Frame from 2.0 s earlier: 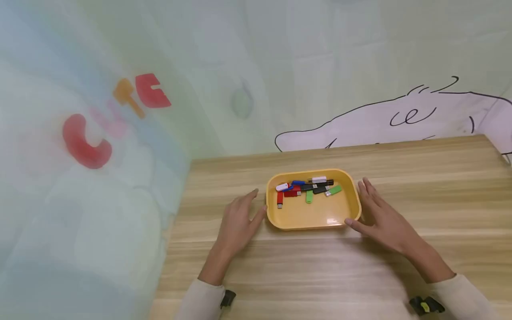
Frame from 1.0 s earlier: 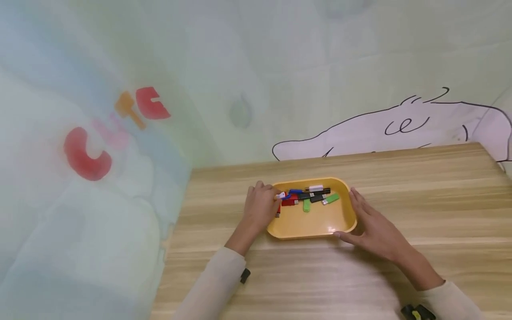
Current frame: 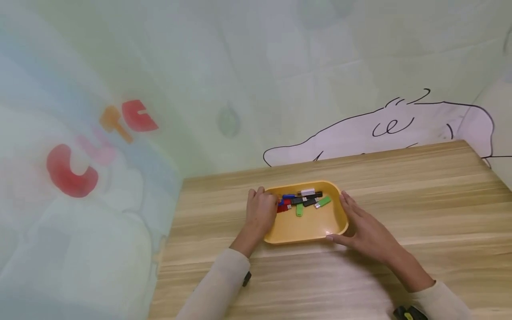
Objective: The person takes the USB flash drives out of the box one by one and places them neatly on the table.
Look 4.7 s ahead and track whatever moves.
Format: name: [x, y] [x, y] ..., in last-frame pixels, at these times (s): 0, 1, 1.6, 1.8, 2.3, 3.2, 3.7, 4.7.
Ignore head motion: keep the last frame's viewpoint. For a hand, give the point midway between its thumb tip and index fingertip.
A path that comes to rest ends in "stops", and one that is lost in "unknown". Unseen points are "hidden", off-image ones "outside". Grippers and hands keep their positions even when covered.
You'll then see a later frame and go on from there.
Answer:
white USB flash drive with red end: hidden [275, 204] [268, 215] [264, 220] [262, 235] [268, 256] [269, 258] [269, 261]
left hand: [268, 200] [268, 201] [261, 210] [258, 215] [256, 230] [261, 250] [261, 254] [263, 257]

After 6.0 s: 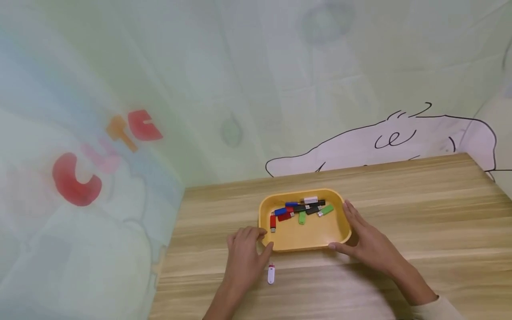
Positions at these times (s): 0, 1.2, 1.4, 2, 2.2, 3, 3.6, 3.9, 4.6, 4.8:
left hand: [260, 237] [266, 223] [267, 222] [267, 223] [266, 224] [266, 227] [268, 230] [269, 230] [271, 228] [274, 228]

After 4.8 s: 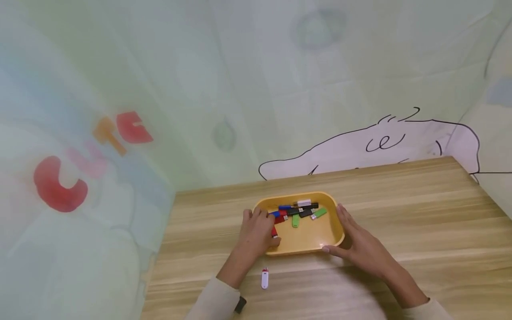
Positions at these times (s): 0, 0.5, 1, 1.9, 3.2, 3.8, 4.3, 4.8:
red USB flash drive: [274, 232] [277, 233] [278, 237] [280, 249] [281, 274] [282, 278] stops
left hand: [267, 231] [270, 232] [273, 235] [274, 249] [276, 275] [277, 277] [276, 278] [273, 279]

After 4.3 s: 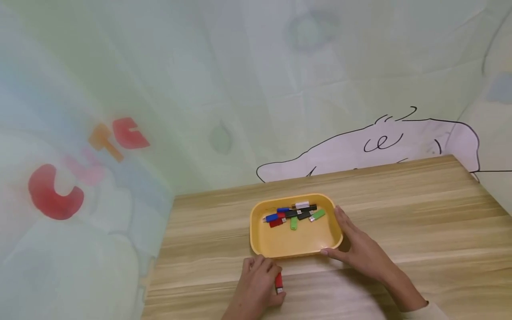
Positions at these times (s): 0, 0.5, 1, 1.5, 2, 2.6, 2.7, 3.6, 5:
left hand: [274, 281] [272, 282] [271, 284] [272, 285] [270, 277] [266, 261] [264, 258] [262, 239] [261, 221]

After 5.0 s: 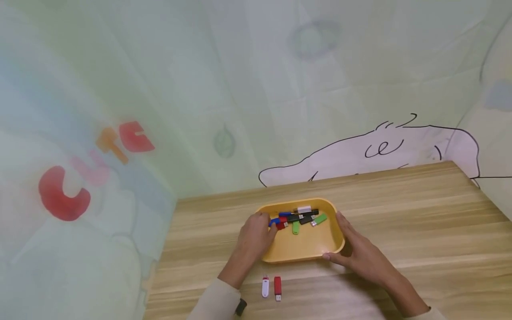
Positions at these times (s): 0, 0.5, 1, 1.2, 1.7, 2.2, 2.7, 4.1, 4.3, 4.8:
blue USB flash drive: [274, 221] [277, 221] [277, 220] [278, 220] [279, 223] [279, 225] [280, 227] [283, 230] [282, 231] [285, 237]
left hand: [264, 224] [268, 221] [269, 224] [268, 224] [272, 223] [271, 226] [271, 224] [277, 227] [276, 229] [278, 235]

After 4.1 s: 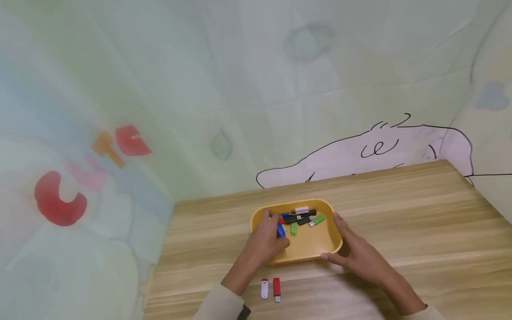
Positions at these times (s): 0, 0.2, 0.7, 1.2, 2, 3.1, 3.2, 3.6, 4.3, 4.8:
blue USB flash drive: [281, 230] [280, 232] [283, 238] [283, 247] [287, 259] [291, 278] [291, 279] [290, 283] [289, 288] [289, 290]
left hand: [275, 228] [274, 230] [276, 236] [278, 243] [281, 258] [286, 276] [285, 277] [284, 281] [285, 288] [285, 290]

